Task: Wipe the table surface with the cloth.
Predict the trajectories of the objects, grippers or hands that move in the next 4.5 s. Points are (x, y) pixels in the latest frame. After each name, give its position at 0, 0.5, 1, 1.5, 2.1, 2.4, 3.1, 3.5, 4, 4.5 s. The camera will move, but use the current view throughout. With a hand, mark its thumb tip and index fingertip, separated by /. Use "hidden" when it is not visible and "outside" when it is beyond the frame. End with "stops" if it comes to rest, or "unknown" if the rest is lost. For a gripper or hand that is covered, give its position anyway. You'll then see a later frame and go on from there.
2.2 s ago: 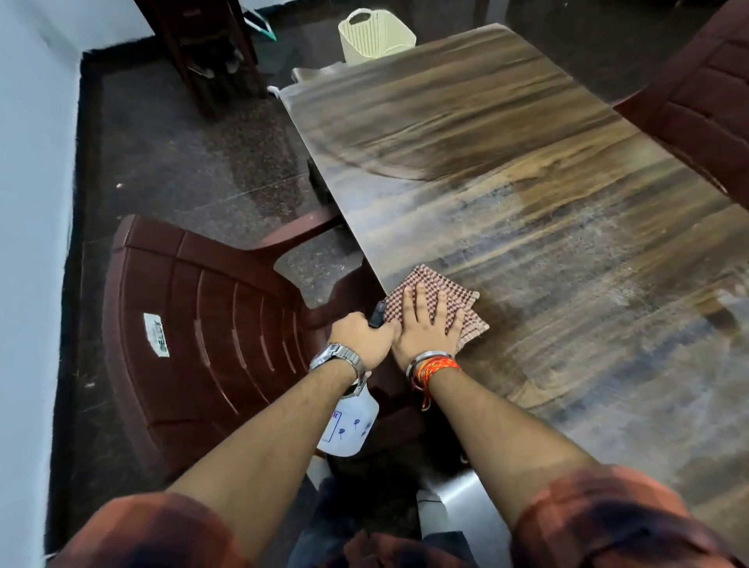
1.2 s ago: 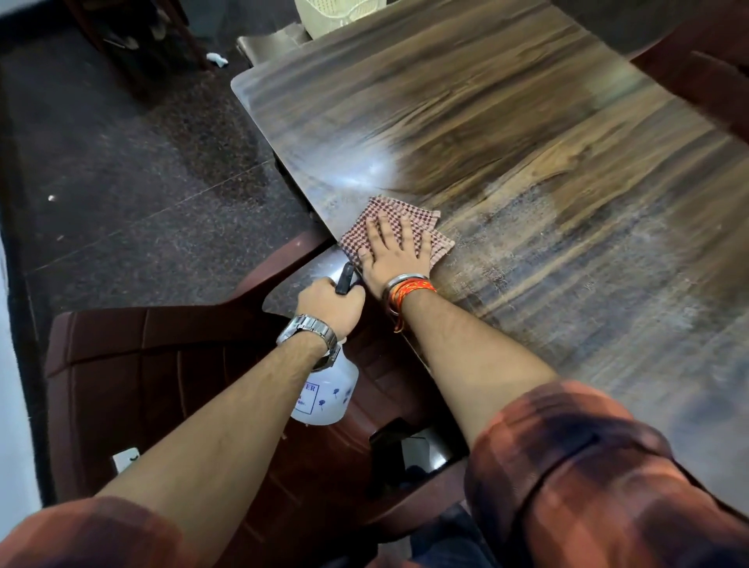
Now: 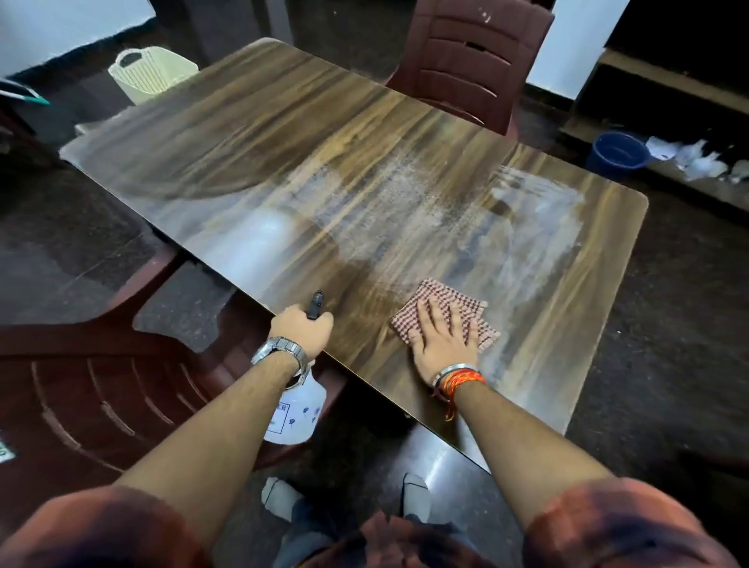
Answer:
red checkered cloth: (445, 320) (445, 379) (462, 374) (548, 284) (495, 250) (518, 235) (532, 220) (526, 175) (521, 185) (528, 201)
white spray bottle with black nozzle: (296, 398) (339, 430) (398, 424) (488, 391) (478, 380) (499, 370) (556, 309) (564, 311) (547, 314) (540, 303)
left hand: (325, 315)/(319, 329) (371, 341)/(360, 356) (440, 338)/(432, 359) (492, 308)/(486, 328) (459, 297)/(455, 317) (471, 293)/(477, 306) (517, 238)/(516, 250) (514, 242)/(518, 252) (499, 246)/(506, 255) (500, 237)/(509, 246)
right hand: (417, 328)/(423, 301) (424, 405)/(413, 375) (439, 399)/(430, 364) (525, 299)/(518, 274) (486, 274)/(467, 257) (504, 259)/(491, 240) (536, 242)/(510, 232) (508, 189)/(497, 176) (502, 210)/(493, 186) (537, 177)/(526, 182)

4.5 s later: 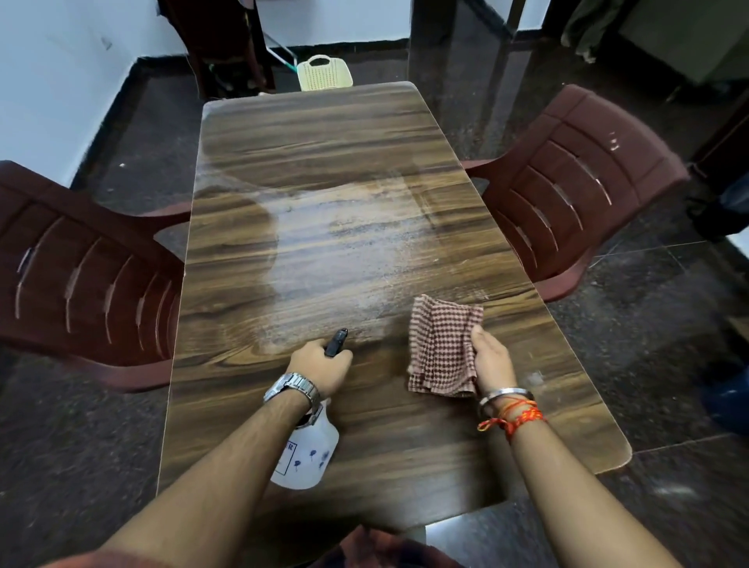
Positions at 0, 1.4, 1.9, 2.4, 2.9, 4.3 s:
red checkered cloth: (445, 345) (423, 372) (321, 319) (448, 293) (403, 243) (310, 214)
white spray bottle with black nozzle: (308, 442) (313, 454) (242, 436) (239, 374) (274, 327) (261, 299)
left hand: (344, 353)/(336, 367) (341, 361)/(335, 378) (268, 342)/(265, 354) (263, 298)/(257, 309) (290, 260)/(286, 270) (279, 235)/(279, 247)
right hand: (471, 329)/(459, 326) (393, 383)/(391, 353) (286, 338)/(287, 308) (427, 282)/(445, 273) (386, 250)/(385, 233) (290, 232)/(284, 214)

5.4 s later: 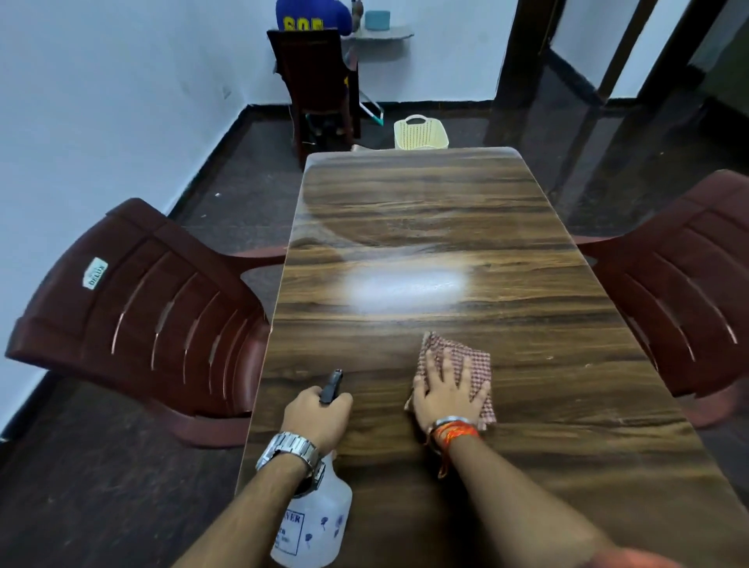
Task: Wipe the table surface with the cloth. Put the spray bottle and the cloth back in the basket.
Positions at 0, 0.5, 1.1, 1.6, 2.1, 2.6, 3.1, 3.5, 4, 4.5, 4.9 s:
red checkered cloth: (454, 377) (322, 499) (314, 412) (310, 353) (320, 358) (345, 290) (329, 203) (330, 176) (377, 171) (401, 173) (411, 127)
white spray bottle with black nozzle: (314, 506) outside (28, 396) (85, 244) (122, 180) (197, 153) (236, 127) (267, 107) (310, 92) (343, 72) (363, 61)
left hand: (343, 395)/(342, 409) (220, 443)/(210, 463) (205, 338)/(191, 348) (221, 244)/(210, 249) (229, 203)/(223, 210) (275, 181)/(272, 188) (299, 155)/(296, 161) (321, 135)/(318, 143) (356, 122)/(353, 128) (386, 98)/(381, 99) (396, 87)/(396, 85)
right hand: (419, 375)/(429, 349) (262, 506)/(286, 465) (270, 388)/(303, 371) (281, 318)/(311, 315) (300, 314)/(326, 319) (329, 254)/(351, 259) (308, 182)/(328, 178) (313, 151)/(333, 154) (364, 148)/(381, 148) (389, 153)/(406, 151) (400, 113)/(413, 113)

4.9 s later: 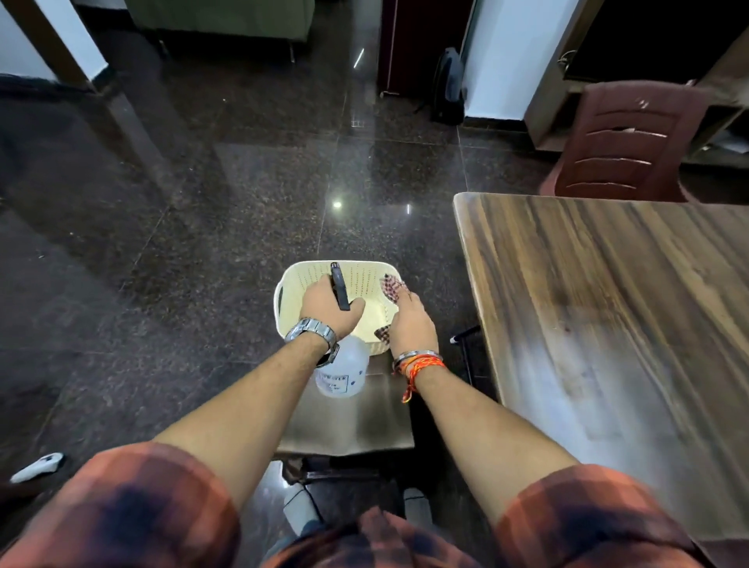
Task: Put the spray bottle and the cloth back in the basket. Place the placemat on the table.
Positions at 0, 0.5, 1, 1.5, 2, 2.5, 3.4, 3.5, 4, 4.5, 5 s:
red checkered cloth: (391, 305) (360, 284) (349, 296) (357, 320) stops
white spray bottle with black nozzle: (342, 357) (310, 303) (315, 299) (319, 313) stops
grey-brown woven placemat: (349, 412) (349, 412) (349, 412) (349, 412) (340, 396) (347, 392) (545, 407) (570, 418) (657, 445) (677, 421) (714, 425)
left hand: (358, 298)/(343, 299) (328, 276)/(309, 258) (328, 296)/(317, 277) (309, 328)/(301, 311) (304, 425)/(276, 416) (338, 417)/(344, 413) (570, 334)/(587, 326) (612, 368)/(613, 325) outside outside outside
right hand: (404, 312)/(401, 289) (370, 287)/(368, 267) (358, 309)/(357, 284) (354, 333)/(352, 317) (369, 427)/(392, 406) (372, 415)/(370, 403) (666, 513)/(688, 504) (705, 526)/(717, 519) outside outside outside

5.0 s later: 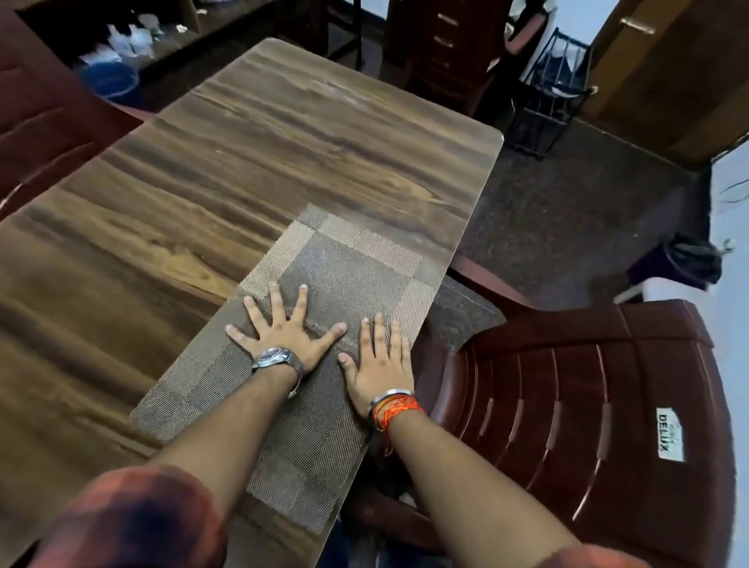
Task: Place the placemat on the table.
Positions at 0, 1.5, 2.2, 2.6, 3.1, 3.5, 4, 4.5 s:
grey-brown woven placemat: (307, 357) (327, 336) (316, 330) stops
left hand: (346, 322)/(304, 286) (365, 303)/(321, 267) (311, 356)/(267, 310) (168, 560)/(71, 537) outside outside outside outside
right hand: (342, 352)/(367, 317) (362, 329)/(384, 297) (319, 353)/(336, 306) (186, 539)/(186, 457) outside outside outside outside

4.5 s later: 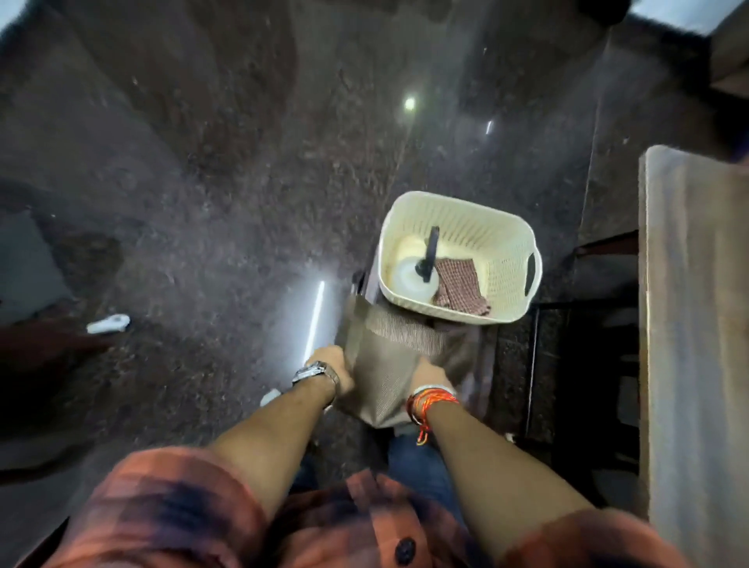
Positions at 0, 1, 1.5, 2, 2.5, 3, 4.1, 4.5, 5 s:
grey-brown woven placemat: (396, 363) (355, 35) outside (646, 26) outside outside outside outside outside
left hand: (344, 377)/(337, 364) (337, 25)/(345, 20) outside (663, 0)/(657, 14) outside outside outside outside outside
right hand: (417, 381)/(421, 364) (360, 53)/(369, 45) outside (635, 57)/(653, 64) outside outside outside outside outside

